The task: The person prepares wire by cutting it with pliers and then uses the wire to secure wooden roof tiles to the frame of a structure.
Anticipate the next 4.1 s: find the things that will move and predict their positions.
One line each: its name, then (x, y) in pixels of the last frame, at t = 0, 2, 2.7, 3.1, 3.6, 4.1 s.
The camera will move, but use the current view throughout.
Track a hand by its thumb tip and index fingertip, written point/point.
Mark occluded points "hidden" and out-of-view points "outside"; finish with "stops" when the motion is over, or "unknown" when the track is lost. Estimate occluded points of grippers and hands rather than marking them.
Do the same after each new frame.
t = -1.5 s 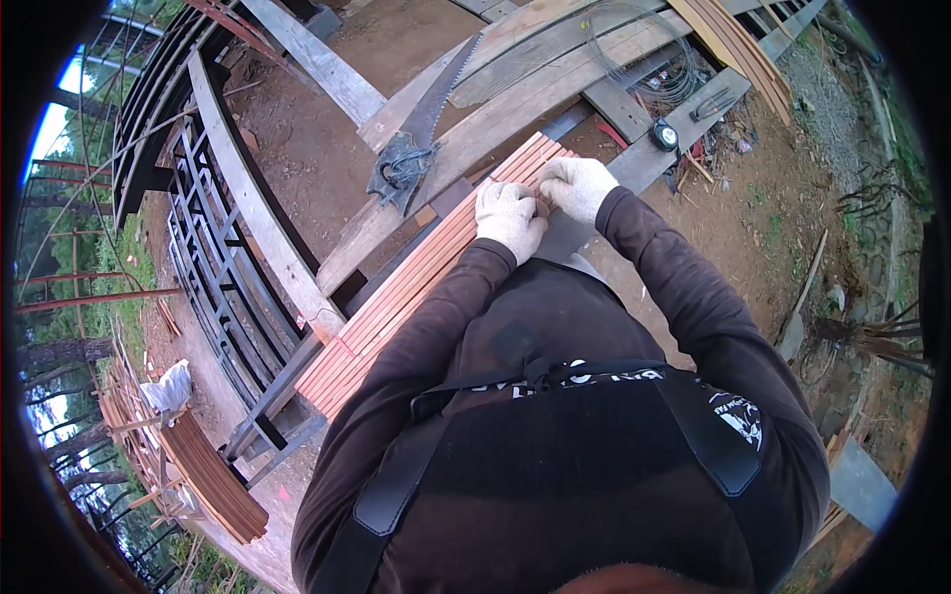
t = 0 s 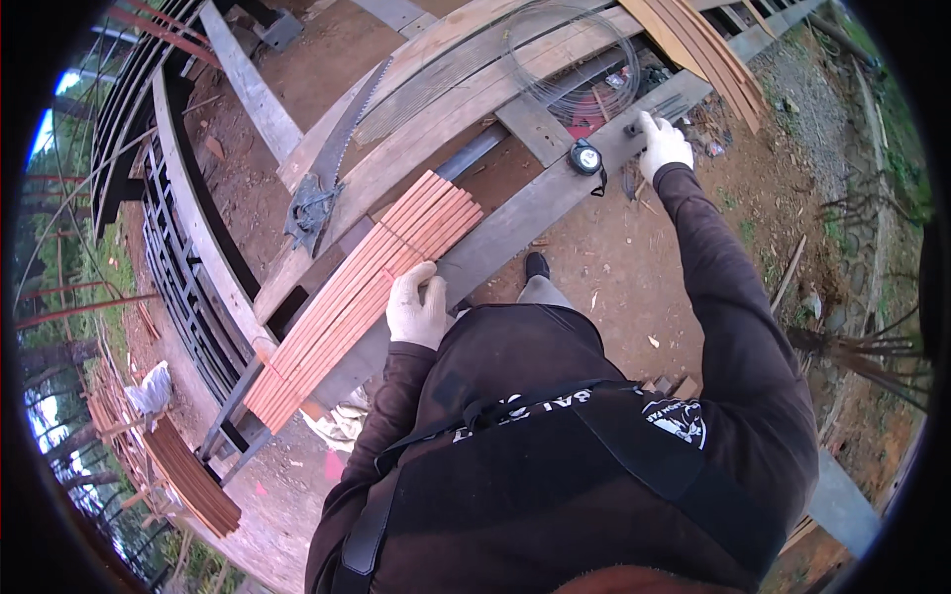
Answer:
dark metal pliers: (652, 119) (467, 194) (464, 291) (431, 273) (424, 280) (457, 268)
thin tie wire: (404, 242) (404, 242) (404, 242) (404, 242) (415, 255) (447, 243)
left hand: (439, 283)/(430, 268) (423, 274)/(390, 214) (442, 262)/(405, 204) (441, 261)/(407, 207) (441, 255)/(406, 207) (443, 264)/(411, 212)
right hand: (650, 151)/(643, 119) (518, 216)/(517, 168) (526, 294)/(513, 266) (515, 252)/(482, 217) (501, 266)/(506, 252) (517, 262)/(512, 245)

